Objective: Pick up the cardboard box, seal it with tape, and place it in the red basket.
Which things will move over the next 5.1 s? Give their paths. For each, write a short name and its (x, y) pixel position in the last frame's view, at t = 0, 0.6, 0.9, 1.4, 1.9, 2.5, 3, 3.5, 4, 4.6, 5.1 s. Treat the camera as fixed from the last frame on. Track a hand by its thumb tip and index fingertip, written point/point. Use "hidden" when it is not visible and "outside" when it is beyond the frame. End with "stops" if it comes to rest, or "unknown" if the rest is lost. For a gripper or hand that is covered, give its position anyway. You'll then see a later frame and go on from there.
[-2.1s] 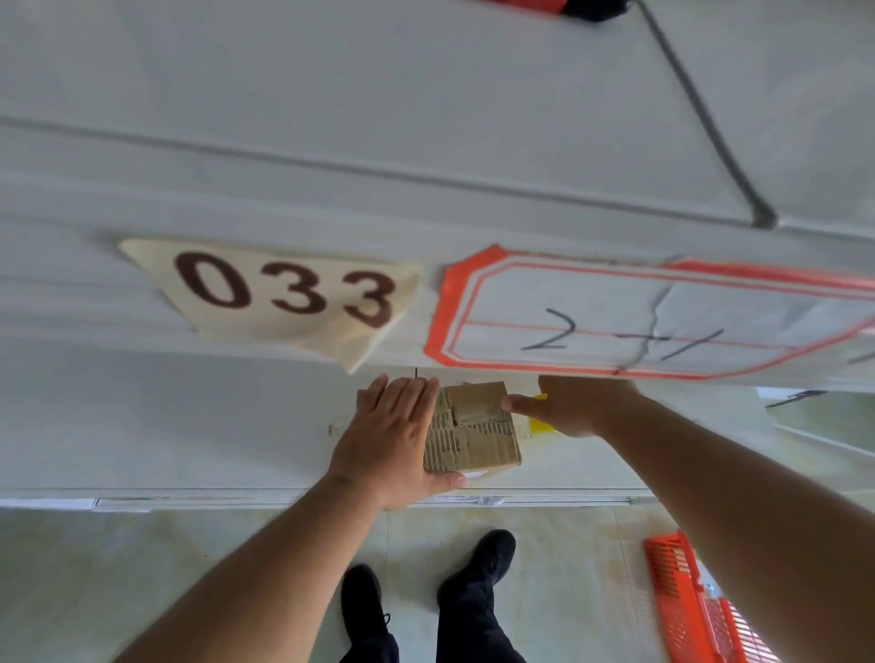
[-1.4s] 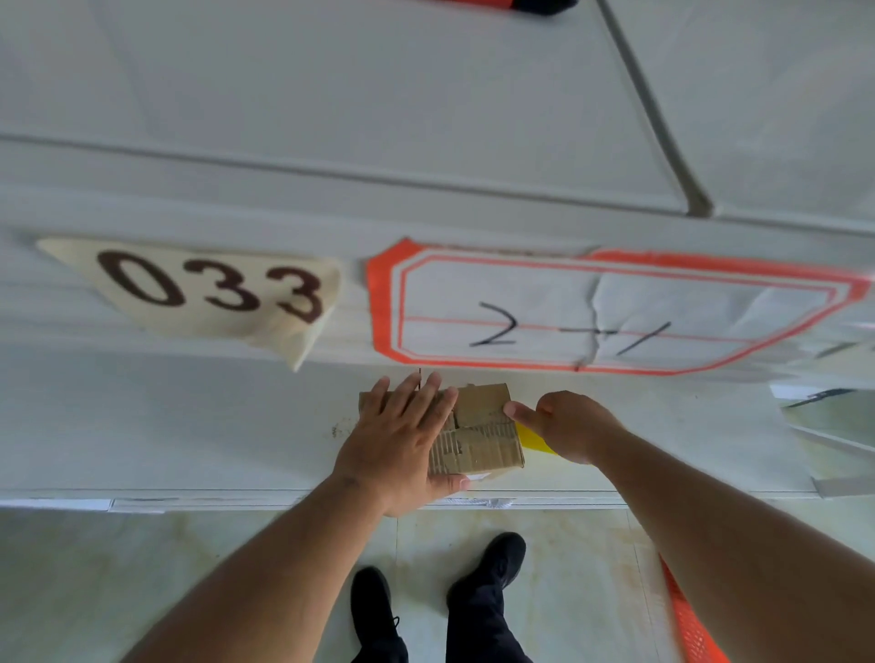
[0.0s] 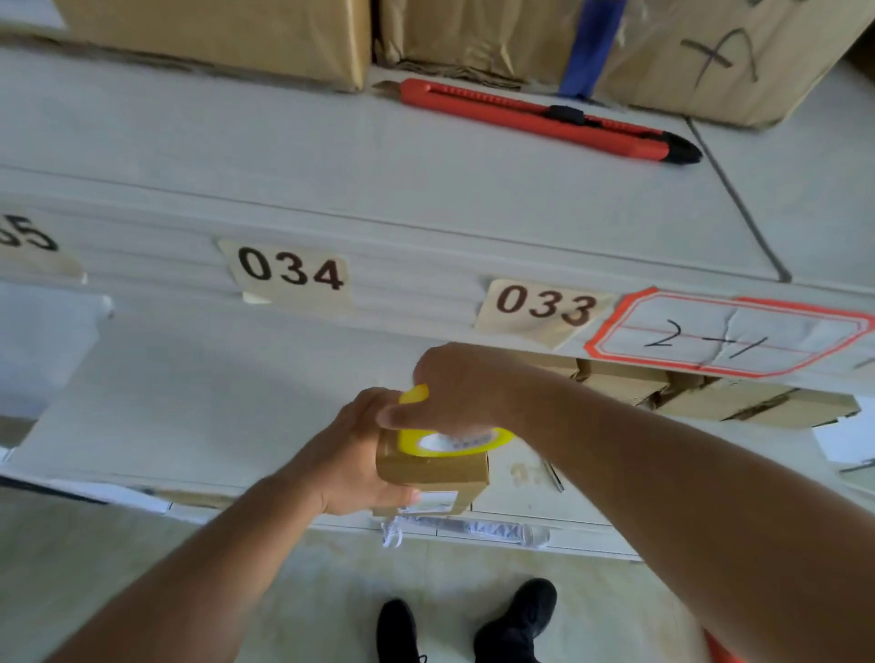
small taped cardboard box: (432, 469) (431, 451) (439, 450) (509, 461) (434, 478) (453, 462) (456, 460) (465, 461) (535, 460) (483, 460) (487, 459)
yellow tape roll: (448, 428) (527, 451) (526, 452) (548, 426) (416, 438) (574, 456) (565, 469) (551, 474) (593, 440) (594, 434) (584, 457)
left hand: (417, 496)/(405, 393) (418, 498)/(403, 390) (427, 497)/(414, 386) (500, 479)/(508, 388) (408, 502)/(399, 424) (416, 505)/(404, 403) (417, 506)/(404, 403) (452, 506)/(438, 401) (556, 494)/(543, 400) (462, 509)/(444, 402) (466, 509)/(445, 402)
right hand: (383, 409)/(438, 404) (476, 422)/(517, 426) (477, 423)/(515, 435) (510, 389)/(503, 390) (368, 416)/(417, 421) (512, 430)/(558, 426) (521, 448)/(559, 449) (517, 451)/(544, 448) (564, 410)/(540, 421) (542, 417)/(563, 389) (544, 437)/(583, 439)

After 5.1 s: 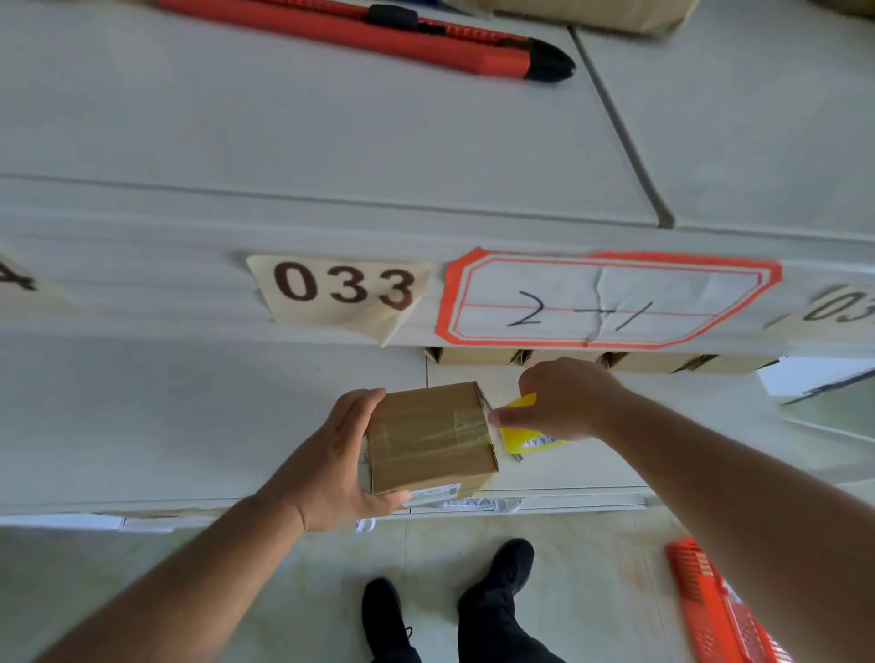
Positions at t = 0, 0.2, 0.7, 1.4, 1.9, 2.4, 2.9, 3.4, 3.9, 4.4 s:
small taped cardboard box: (431, 443) (436, 442) (445, 452) (385, 458) (388, 461) (413, 460) (383, 469) (374, 475) (369, 478) (367, 493)
yellow tape roll: (530, 429) (531, 434) (523, 432) (402, 415) (420, 420) (409, 419) (394, 417) (392, 429) (388, 431) (370, 447)
slim metal and black knife: (483, 402) (483, 402) (483, 402) (483, 402) (483, 402) (500, 415) (466, 430) (460, 437) (459, 438) (453, 432)
left hand: (410, 498)/(383, 388) (417, 496)/(386, 381) (448, 480)/(454, 360) (381, 372)/(382, 418) (477, 373)/(443, 397) (445, 376)/(436, 389) (441, 387)/(441, 394) (450, 418)/(439, 412) (443, 415)/(434, 413) (432, 423)/(423, 421)
right hand: (488, 413)/(530, 410) (490, 414)/(530, 416) (497, 401)/(508, 409) (437, 372)/(407, 426) (466, 375)/(408, 433) (519, 444)/(518, 429) (461, 442)/(461, 440) (452, 448)/(452, 453) stops

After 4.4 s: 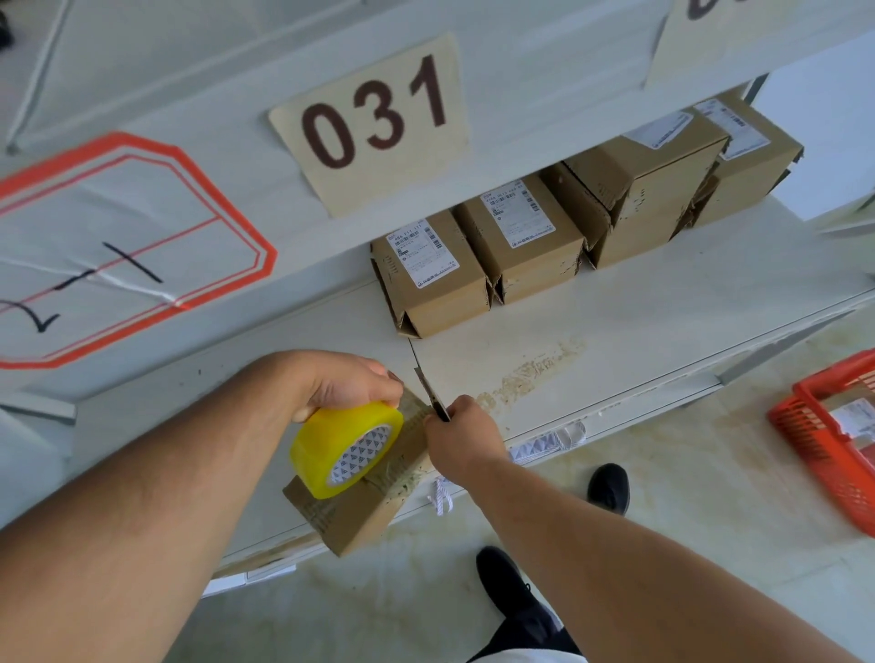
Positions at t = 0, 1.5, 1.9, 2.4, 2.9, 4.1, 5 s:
small taped cardboard box: (366, 489) (370, 422) (360, 420) (372, 451) (406, 459) (403, 466) (394, 469)
yellow tape roll: (347, 448) (424, 414) (392, 400) (380, 404) (396, 429) (387, 439) (382, 436)
slim metal and black knife: (435, 401) (513, 374) (472, 380) (452, 381) (490, 385) (481, 406) (452, 407)
left hand: (398, 402)/(395, 403) (455, 362)/(463, 381) (421, 350)/(427, 362) (406, 355)/(407, 377) (442, 383)/(438, 379) (433, 388)/(427, 390) (425, 386)/(422, 403)
right hand: (438, 417)/(442, 420) (477, 391)/(491, 392) (443, 390)/(461, 393) (444, 395)/(437, 412) (481, 399)/(485, 407) (507, 417)/(509, 437) (463, 416)/(472, 428)

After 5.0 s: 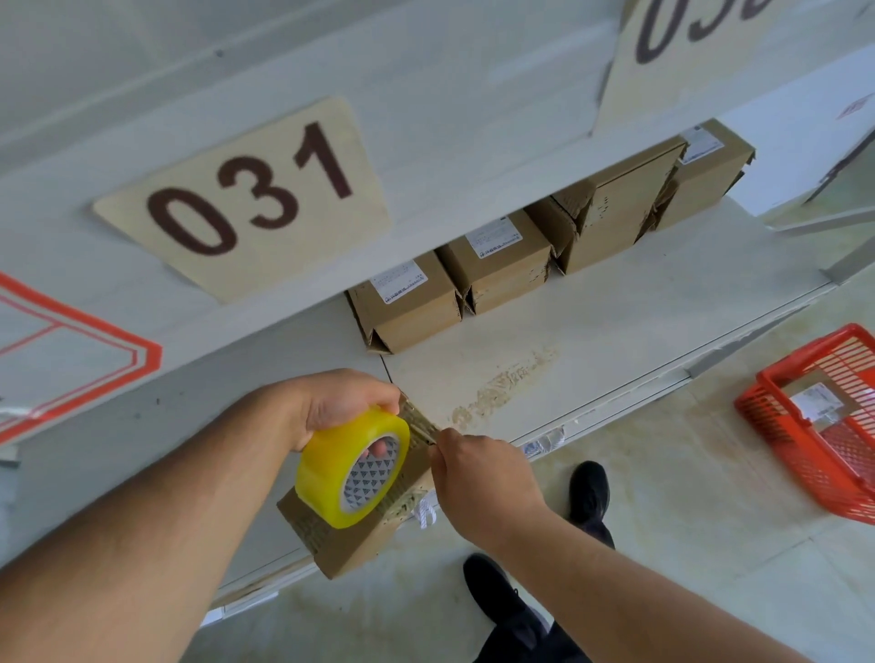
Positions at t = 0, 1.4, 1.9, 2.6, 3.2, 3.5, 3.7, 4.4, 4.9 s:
small taped cardboard box: (366, 503) (362, 512) (371, 508) (351, 574) (395, 435) (392, 425) (400, 402) stops
yellow tape roll: (353, 468) (345, 483) (307, 497) (179, 577) (166, 593) (116, 658) outside outside outside
slim metal and black knife: (425, 431) (496, 399) stops
left hand: (396, 411)/(394, 428) (391, 425)/(385, 427) (349, 432)/(353, 425) (176, 501)/(169, 496) (196, 493)/(177, 489) (205, 524)/(174, 491) (226, 539)/(167, 514) (304, 544)/(266, 548) (324, 647)/(341, 568)
right hand: (437, 440)/(447, 451) (424, 386)/(436, 379) (386, 403)/(392, 413) (347, 603)/(311, 528) (344, 484)/(318, 436) (350, 526)/(327, 504) (233, 524)/(262, 476) (377, 532)/(356, 538) (392, 547)/(368, 585)

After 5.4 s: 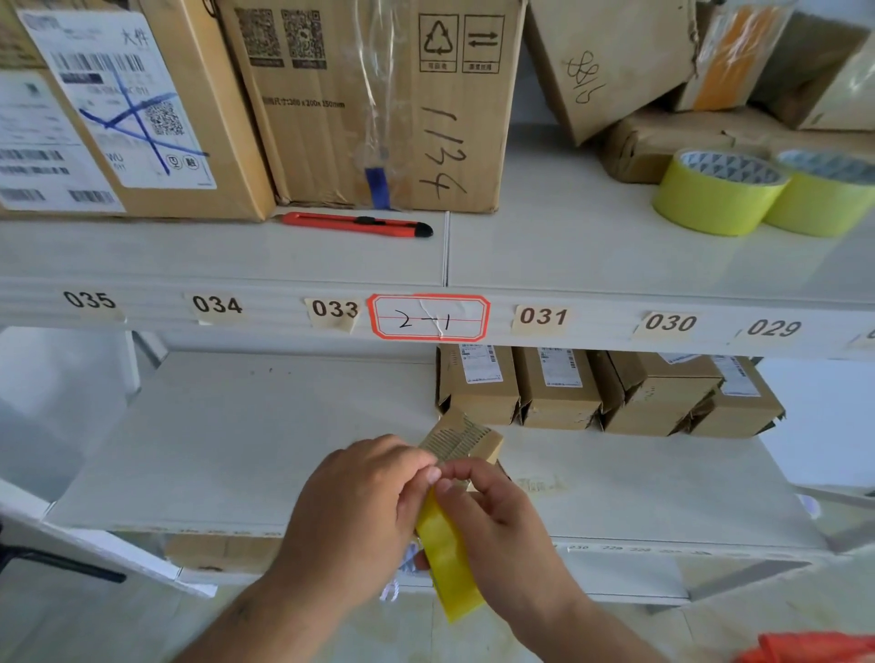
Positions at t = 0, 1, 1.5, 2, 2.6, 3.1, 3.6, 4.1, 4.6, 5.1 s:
small taped cardboard box: (458, 444) (458, 444) (458, 444) (458, 444) (444, 476) (453, 464) (439, 483) (438, 477) (457, 460) (445, 486)
yellow tape roll: (447, 551) (415, 529) (395, 526) (339, 477) (288, 450) stops
left hand: (431, 465)/(432, 473) (395, 468)/(407, 477) (374, 469)/(373, 463) (346, 463)/(346, 490) (347, 469)/(323, 456) (407, 462)/(405, 478) (402, 464)/(405, 475) (392, 472)/(397, 486) (413, 430)/(423, 464) (413, 430)/(414, 471)
right hand: (441, 479)/(429, 482) (418, 487)/(419, 467) (397, 504)/(395, 472) (362, 443)/(351, 478) (449, 517)/(458, 510) (417, 516)/(422, 477) (436, 449)/(471, 417) (465, 420)/(467, 430) (419, 499)/(424, 470) (448, 429)/(475, 425)

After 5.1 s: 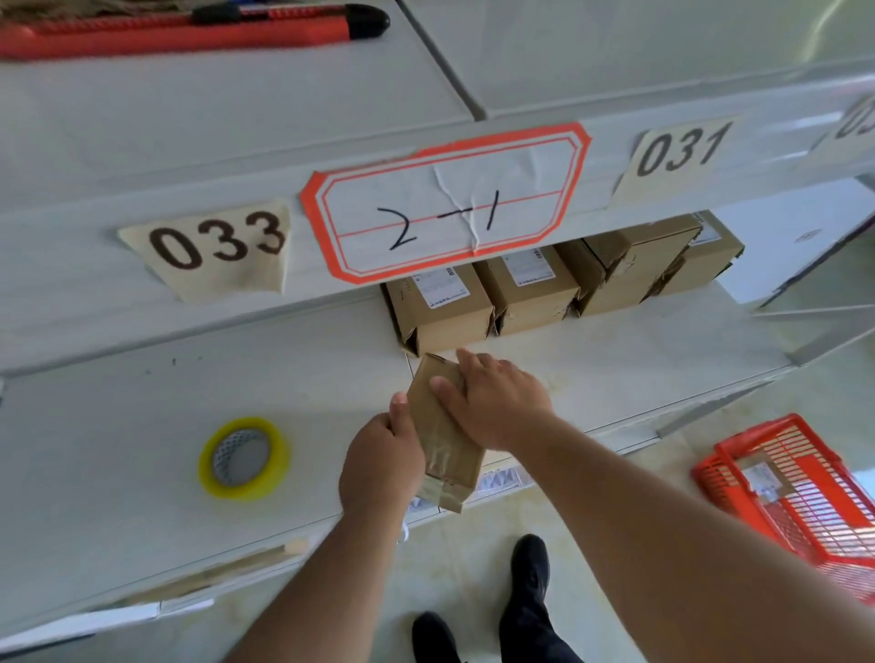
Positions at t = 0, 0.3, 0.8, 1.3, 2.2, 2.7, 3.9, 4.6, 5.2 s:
small taped cardboard box: (446, 435) (440, 444) (448, 407) (435, 430) (443, 430) (431, 418) (451, 413) (440, 439) (451, 422)
left hand: (394, 389)/(406, 433) (382, 417)/(404, 455) (378, 409)/(394, 433) (380, 411)/(395, 440) (379, 412)/(395, 447) (367, 387)/(395, 419) (390, 417)/(410, 442) (394, 418)/(407, 456) (467, 441)/(404, 398)
right hand: (436, 374)/(460, 357) (437, 397)/(440, 395) (412, 481)/(399, 452) (424, 403)/(448, 357) (484, 377)/(482, 370) (419, 487)/(409, 458) (411, 498)/(397, 458) (428, 395)/(471, 347) (470, 472)/(445, 448)

